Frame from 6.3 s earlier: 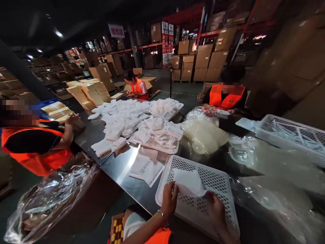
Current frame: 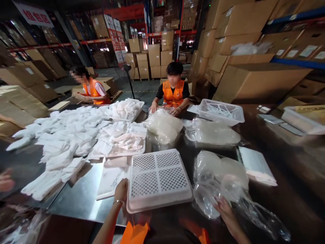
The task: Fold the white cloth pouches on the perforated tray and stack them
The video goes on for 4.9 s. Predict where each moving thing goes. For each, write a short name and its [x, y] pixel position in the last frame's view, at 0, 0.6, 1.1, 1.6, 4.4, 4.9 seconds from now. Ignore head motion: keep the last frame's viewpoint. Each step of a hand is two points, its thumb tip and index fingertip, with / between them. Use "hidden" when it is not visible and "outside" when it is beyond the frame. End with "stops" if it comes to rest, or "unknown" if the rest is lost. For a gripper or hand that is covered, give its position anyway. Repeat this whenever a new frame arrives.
white cloth pouch: [112, 180] [112, 180] [105, 180] [106, 179] [142, 173] [147, 176]
clear round plastic lid: hidden hidden [171, 176] [169, 162] hidden hidden
left hand: [125, 184]/[129, 182] [122, 182]/[120, 181] [119, 189]/[120, 185] [107, 179]/[108, 180] [147, 187]/[142, 194] [146, 192]/[141, 198]

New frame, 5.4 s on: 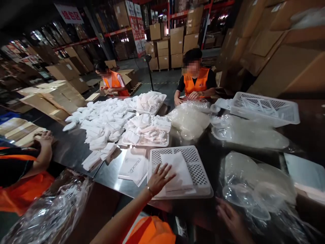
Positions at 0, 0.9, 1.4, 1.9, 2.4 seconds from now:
left hand: [164, 179]/[174, 174] [170, 180]/[173, 175] [169, 185]/[171, 181] [166, 173]/[167, 172] [159, 164]/[161, 172]

